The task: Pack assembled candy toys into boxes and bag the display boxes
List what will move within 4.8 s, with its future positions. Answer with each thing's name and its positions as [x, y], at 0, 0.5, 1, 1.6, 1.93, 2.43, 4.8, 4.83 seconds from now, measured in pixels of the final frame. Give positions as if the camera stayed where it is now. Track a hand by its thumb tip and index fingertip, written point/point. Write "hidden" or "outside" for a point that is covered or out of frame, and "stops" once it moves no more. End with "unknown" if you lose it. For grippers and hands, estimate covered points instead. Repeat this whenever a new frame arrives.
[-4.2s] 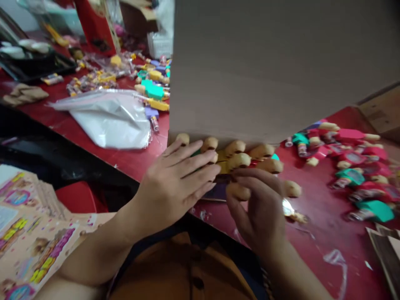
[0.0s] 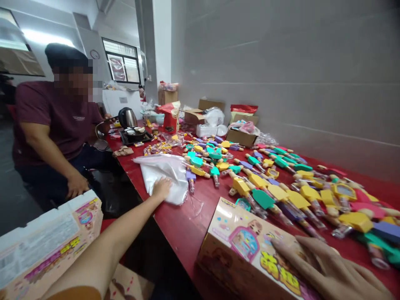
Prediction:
clear plastic bag: [164, 175] [163, 178] [160, 260] outside outside [162, 248] [277, 261] [276, 262]
left hand: [173, 186]/[170, 181] [172, 185]/[169, 183] outside [168, 286]/[166, 286] outside/[151, 299] [249, 173]/[248, 163] unknown

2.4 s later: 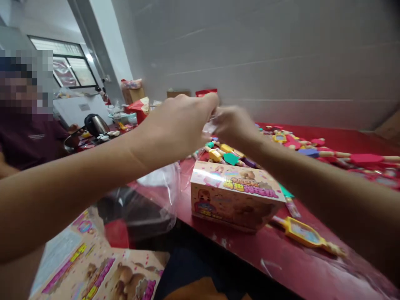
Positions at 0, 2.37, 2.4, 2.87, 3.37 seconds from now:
pink printed display box: [236, 195] [231, 195] [231, 195] [230, 201] [229, 210]
clear plastic bag: [159, 187] [241, 189] [240, 190] [235, 201] [229, 217]
right hand: [220, 115]/[217, 110] [248, 195]/[247, 194] unknown

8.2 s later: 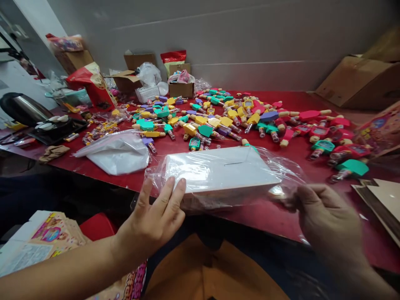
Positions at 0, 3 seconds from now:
pink printed display box: [220, 178] outside
clear plastic bag: [225, 178] outside
left hand: [178, 209]/[173, 211] [371, 245]/[362, 243]
right hand: [292, 184]/[289, 194] outside

